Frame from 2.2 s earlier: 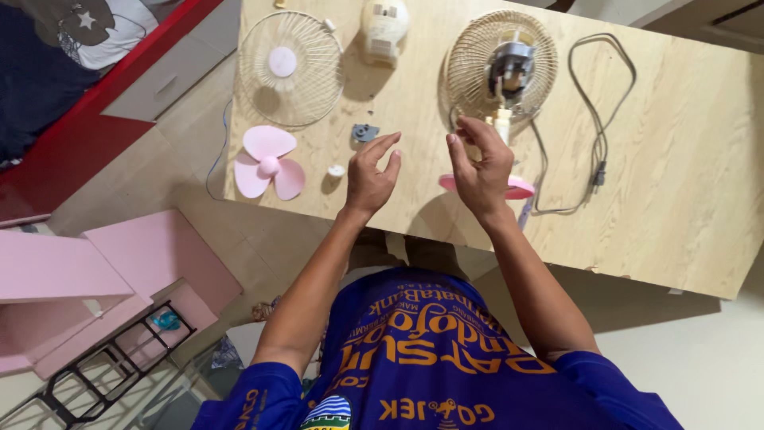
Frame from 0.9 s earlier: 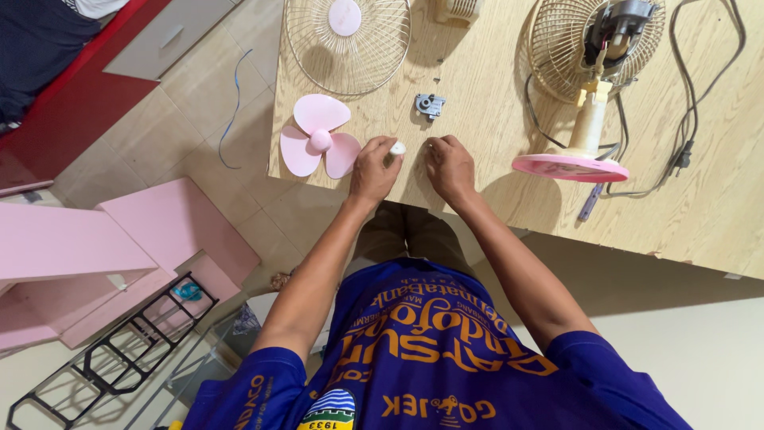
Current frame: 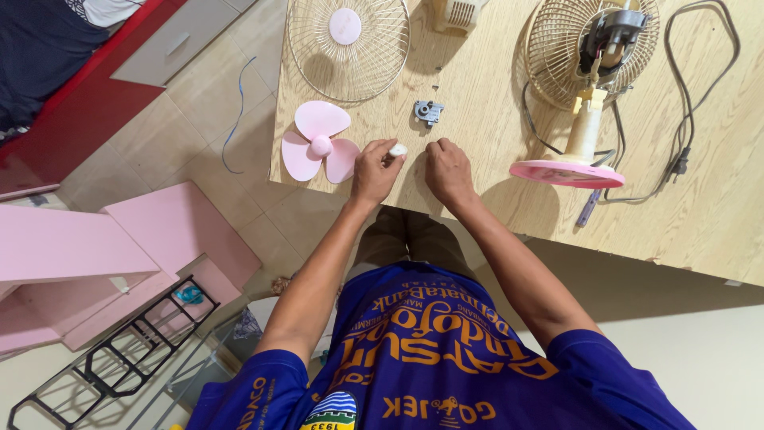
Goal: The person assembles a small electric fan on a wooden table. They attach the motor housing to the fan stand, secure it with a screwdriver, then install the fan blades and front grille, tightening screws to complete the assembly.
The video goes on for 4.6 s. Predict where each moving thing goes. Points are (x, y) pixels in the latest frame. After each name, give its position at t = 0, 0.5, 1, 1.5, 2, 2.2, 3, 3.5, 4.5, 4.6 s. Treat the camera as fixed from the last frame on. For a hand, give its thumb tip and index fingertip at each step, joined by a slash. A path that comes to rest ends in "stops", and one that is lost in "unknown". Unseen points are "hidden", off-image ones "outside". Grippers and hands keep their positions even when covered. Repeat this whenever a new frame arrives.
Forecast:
small white plastic gear: (399, 149) (401, 149) (470, 129) (741, 74) outside outside outside outside outside outside
left hand: (404, 155)/(396, 138) (405, 156)/(399, 138) (439, 142)/(433, 130) (516, 118)/(513, 109) (586, 91)/(579, 76) (610, 84)/(604, 64) (629, 70)/(616, 66) (634, 65)/(619, 61) (624, 72)/(617, 59) (625, 70)/(624, 54)
right hand: (432, 157)/(432, 155) (431, 152)/(434, 151) (465, 137)/(466, 132) (559, 130)/(563, 122) (665, 107)/(661, 103) (669, 106)/(664, 103) (650, 84)/(645, 81) (638, 85)/(633, 82) (635, 73)/(631, 65) (640, 68)/(638, 60)

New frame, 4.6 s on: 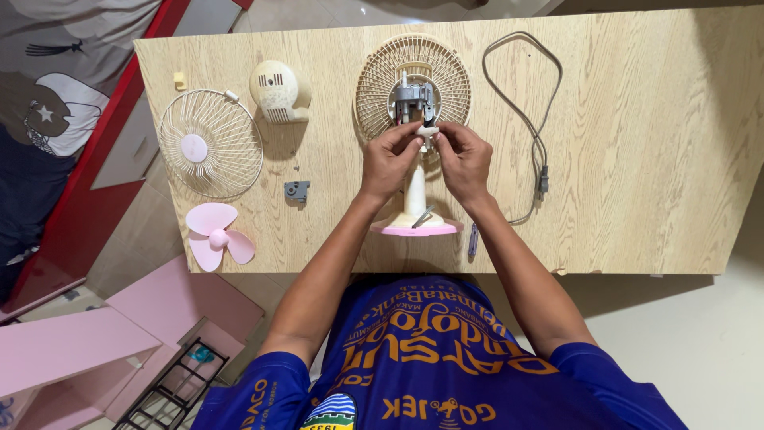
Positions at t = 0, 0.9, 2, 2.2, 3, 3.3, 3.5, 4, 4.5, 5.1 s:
small metal screw: hidden hidden (446, 149) (447, 147) (433, 144) stops
left hand: (420, 141)/(420, 122) (418, 125)/(422, 111) stops
right hand: (437, 134)/(436, 124) (439, 121)/(437, 110) (450, 150)/(450, 145) (451, 148)/(453, 139) (435, 148)/(433, 142) (435, 149)/(432, 144) (433, 149)/(432, 142) (434, 149)/(432, 142) (435, 148)/(433, 144) (439, 148)/(439, 144)

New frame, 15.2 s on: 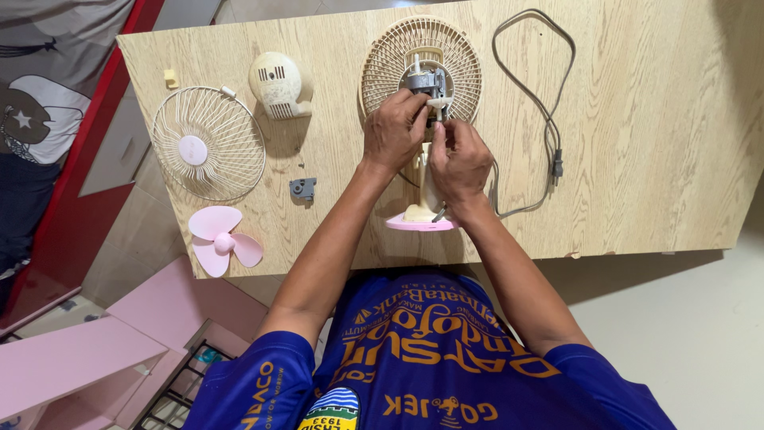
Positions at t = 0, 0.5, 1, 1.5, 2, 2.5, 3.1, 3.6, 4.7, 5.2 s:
purple-handled screwdriver: hidden hidden hidden hidden hidden (494, 229) (496, 210) (492, 166) (458, 171) (456, 168)
right hand: (439, 123)/(443, 126) (440, 125)/(444, 122) (436, 123)/(444, 122) (440, 125)/(443, 125) (442, 124)/(444, 121) (504, 164)/(506, 159) (487, 218)/(498, 220) (488, 176)/(489, 166) (460, 180)/(463, 173) (460, 177)/(465, 169)

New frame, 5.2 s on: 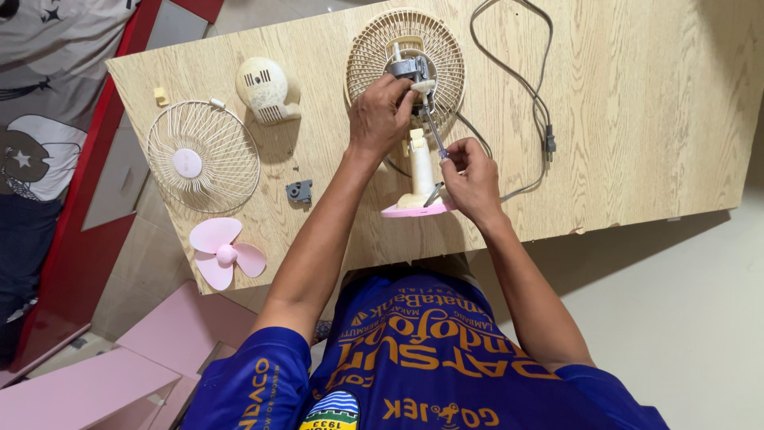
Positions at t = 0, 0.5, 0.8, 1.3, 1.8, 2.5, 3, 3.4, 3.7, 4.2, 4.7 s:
right hand: (446, 160)/(450, 151) (441, 153)/(441, 150) (434, 158)/(446, 151) (435, 153)/(440, 157) (432, 156)/(438, 160) (437, 146)/(433, 157) (431, 149)/(438, 156) stops

